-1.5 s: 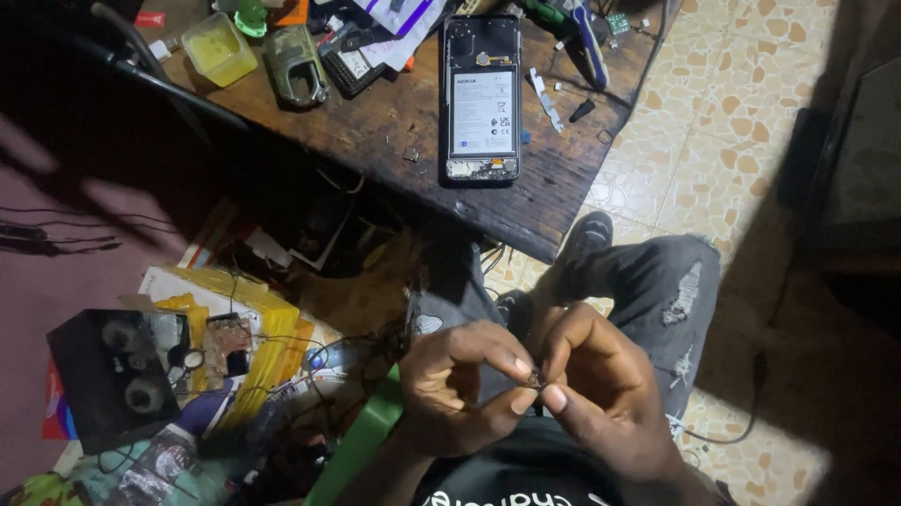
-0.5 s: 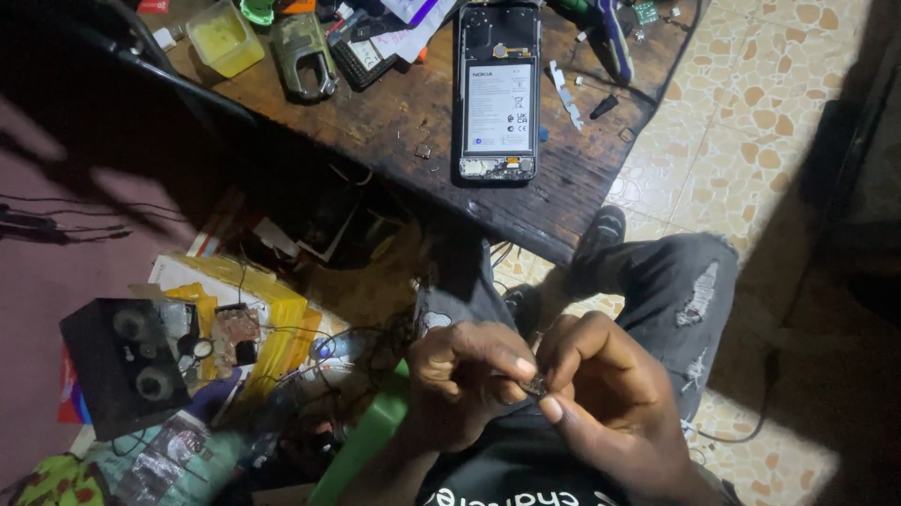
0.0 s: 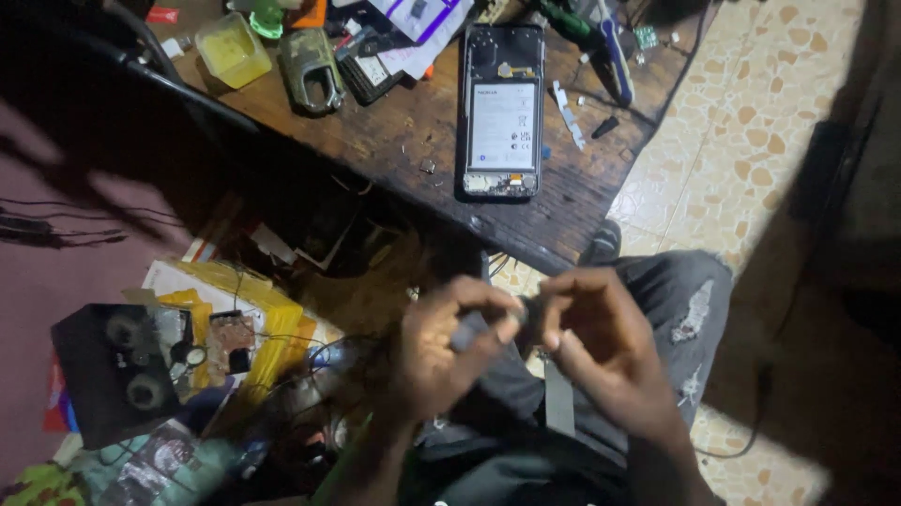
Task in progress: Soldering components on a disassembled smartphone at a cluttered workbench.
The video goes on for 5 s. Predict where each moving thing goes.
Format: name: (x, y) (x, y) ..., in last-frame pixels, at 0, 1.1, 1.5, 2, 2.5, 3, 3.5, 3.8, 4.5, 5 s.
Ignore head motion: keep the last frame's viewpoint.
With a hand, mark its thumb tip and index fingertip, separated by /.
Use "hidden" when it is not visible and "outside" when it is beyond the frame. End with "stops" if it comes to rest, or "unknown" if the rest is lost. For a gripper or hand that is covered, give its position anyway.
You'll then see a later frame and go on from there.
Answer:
soldering iron with red light: hidden hidden hidden hidden (811, 51) (791, 74) outside hidden hidden hidden
small dark metal phone component: (520, 312) (441, 180) (422, 148) (428, 149) hidden hidden hidden hidden (422, 153) (422, 153)
left hand: (504, 320)/(506, 306) (417, 152)/(424, 143) (410, 142)/(403, 143) (424, 164)/(419, 151) (447, 183)/(448, 170) (450, 189)/(450, 176) (441, 171)/(449, 164) (425, 165)/(431, 158) (487, 241)/(483, 231) (498, 272)/(492, 264)
right hand: (547, 335)/(547, 293) outside outside unknown

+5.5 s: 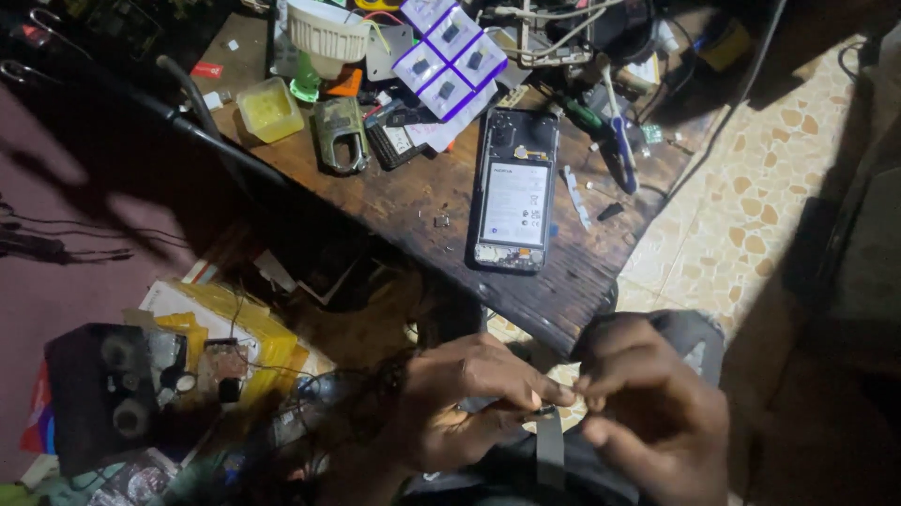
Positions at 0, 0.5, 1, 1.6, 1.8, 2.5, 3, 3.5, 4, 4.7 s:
soldering iron with red light: hidden hidden hidden hidden hidden hidden (586, 345) (560, 337) (554, 334) (553, 334)
small silver metal phone component: (552, 408) (562, 440) (559, 441) hidden hidden hidden (437, 268) stops
left hand: (531, 410)/(530, 405) (543, 434)/(543, 437) (553, 438)/(547, 436) (504, 370)/(507, 372) (453, 311)/(449, 308) (433, 266)/(429, 270) (431, 273)/(430, 269) stops
right hand: (582, 417)/(590, 388) (558, 447)/(575, 426) (559, 451)/(581, 440) (644, 341)/(662, 293) (663, 174)/(686, 105) (695, 166)/(710, 169) (600, 354)/(610, 337) (564, 345)/(570, 334) (557, 344)/(566, 326) (556, 343)/(565, 325)

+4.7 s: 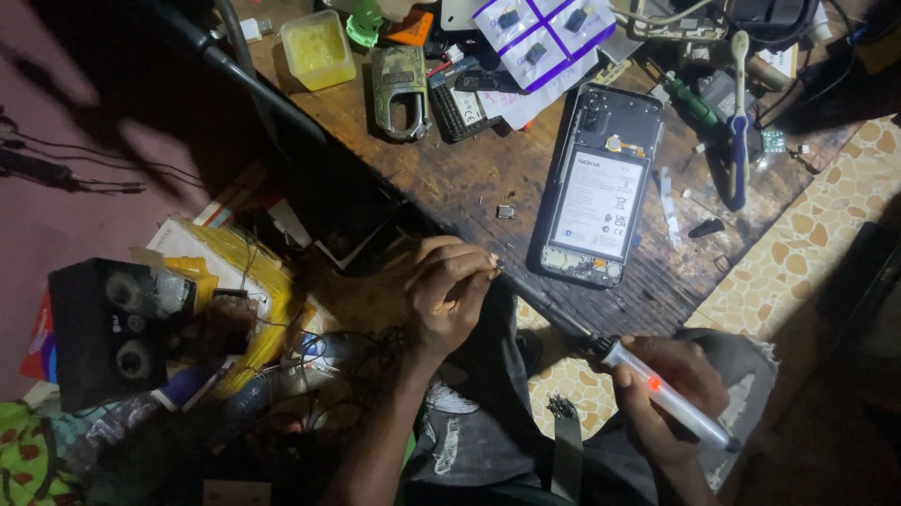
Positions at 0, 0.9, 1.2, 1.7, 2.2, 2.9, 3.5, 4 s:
soldering iron with red light: (618, 356) (619, 356) (623, 357) (726, 382) (772, 396) (800, 406) outside outside
small silver metal phone component: (498, 264) (499, 264) (498, 264) (498, 261) (500, 259) (502, 260) (545, 301) hidden
left hand: (489, 270)/(492, 265) (489, 270)/(492, 266) (491, 270)/(493, 263) (494, 267)/(491, 266) (496, 267)/(490, 266) (501, 267)/(494, 264) (550, 310)/(542, 318) (598, 339)/(606, 339)
right hand: (621, 367)/(633, 348) (619, 368)/(632, 349) (628, 370)/(636, 353) (738, 401)/(740, 373) (786, 414)/(787, 388) (820, 431)/(821, 396) outside outside

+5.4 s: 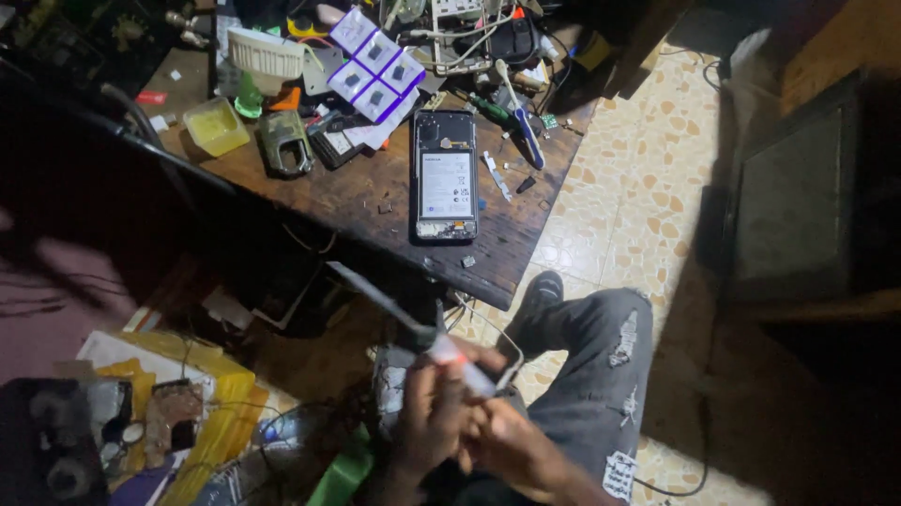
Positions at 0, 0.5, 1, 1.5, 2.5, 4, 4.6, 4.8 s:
soldering iron with red light: (442, 349) (434, 417) (465, 415) (469, 372) (468, 373) (472, 368) (465, 368) (450, 367)
left hand: (460, 364)/(487, 365) (431, 423)/(454, 428) (473, 435)/(465, 425) (475, 385)/(472, 368) (473, 389)/(455, 369) (484, 379)/(459, 364) (463, 385)/(463, 369) (453, 372)/(468, 382)
right hand: (498, 422)/(466, 392) (508, 174)/(501, 155) (496, 166)/(498, 166) (544, 309)/(538, 289) (528, 320)/(548, 306) (553, 292)/(554, 288) (541, 210)/(549, 208) (503, 196)/(521, 198)

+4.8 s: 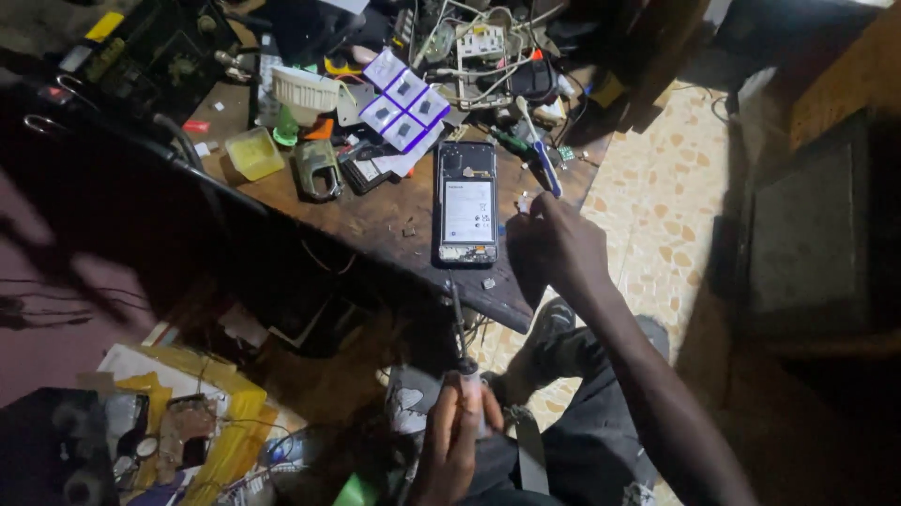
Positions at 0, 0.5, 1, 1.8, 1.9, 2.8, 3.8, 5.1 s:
soldering iron with red light: (470, 385) (591, 359) (677, 333) (718, 338) (717, 341) (707, 335) (712, 335) (669, 309)
thin flat metal strip: (525, 205) (513, 222) stops
left hand: (474, 390)/(487, 401) (602, 378)/(602, 370) (592, 374)/(589, 314) (476, 297)/(493, 281) (473, 300)/(495, 279) (458, 269)/(470, 253) (440, 223)/(470, 214) (449, 224)/(454, 201)
right hand: (522, 221)/(539, 223) (573, 458)/(567, 449) (696, 382)/(704, 355) (765, 365)/(723, 343) (768, 369)/(722, 341) (755, 366)/(717, 333) (760, 364)/(719, 333) (691, 326)/(675, 298)

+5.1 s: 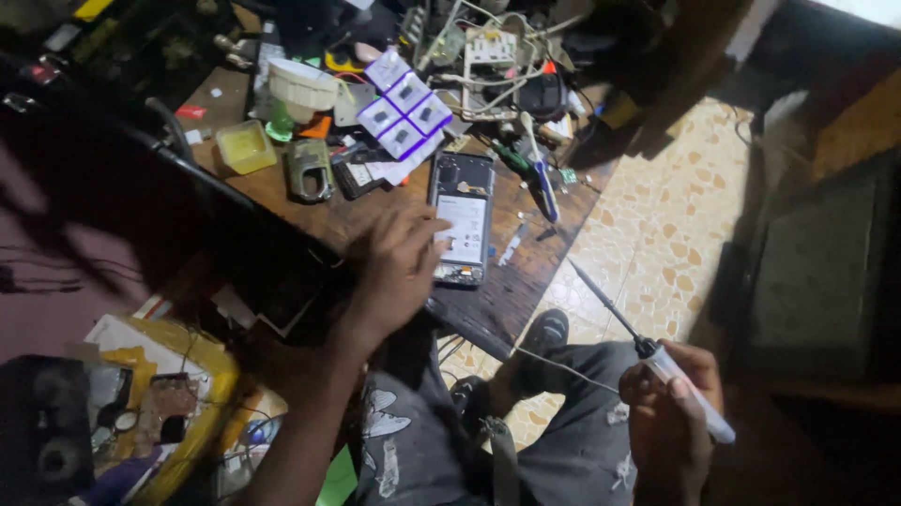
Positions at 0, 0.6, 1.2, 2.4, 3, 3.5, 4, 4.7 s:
soldering iron with red light: (659, 361) (657, 369) (666, 375) (589, 208) (587, 212) (586, 211) (592, 213) (597, 215)
left hand: (441, 244)/(449, 220) (482, 245)/(485, 233) (454, 242)/(464, 205) (356, 235)/(353, 219) (375, 236)/(371, 239) (384, 234)/(365, 240) (349, 231)/(346, 217) (371, 252)/(362, 235)
right hand: (678, 385)/(667, 349) (679, 392)/(665, 360) (680, 399)/(674, 360) (594, 195)/(587, 211) (588, 204)/(583, 208) (585, 203)/(586, 206) (591, 203)/(592, 209) (598, 208)/(595, 211)

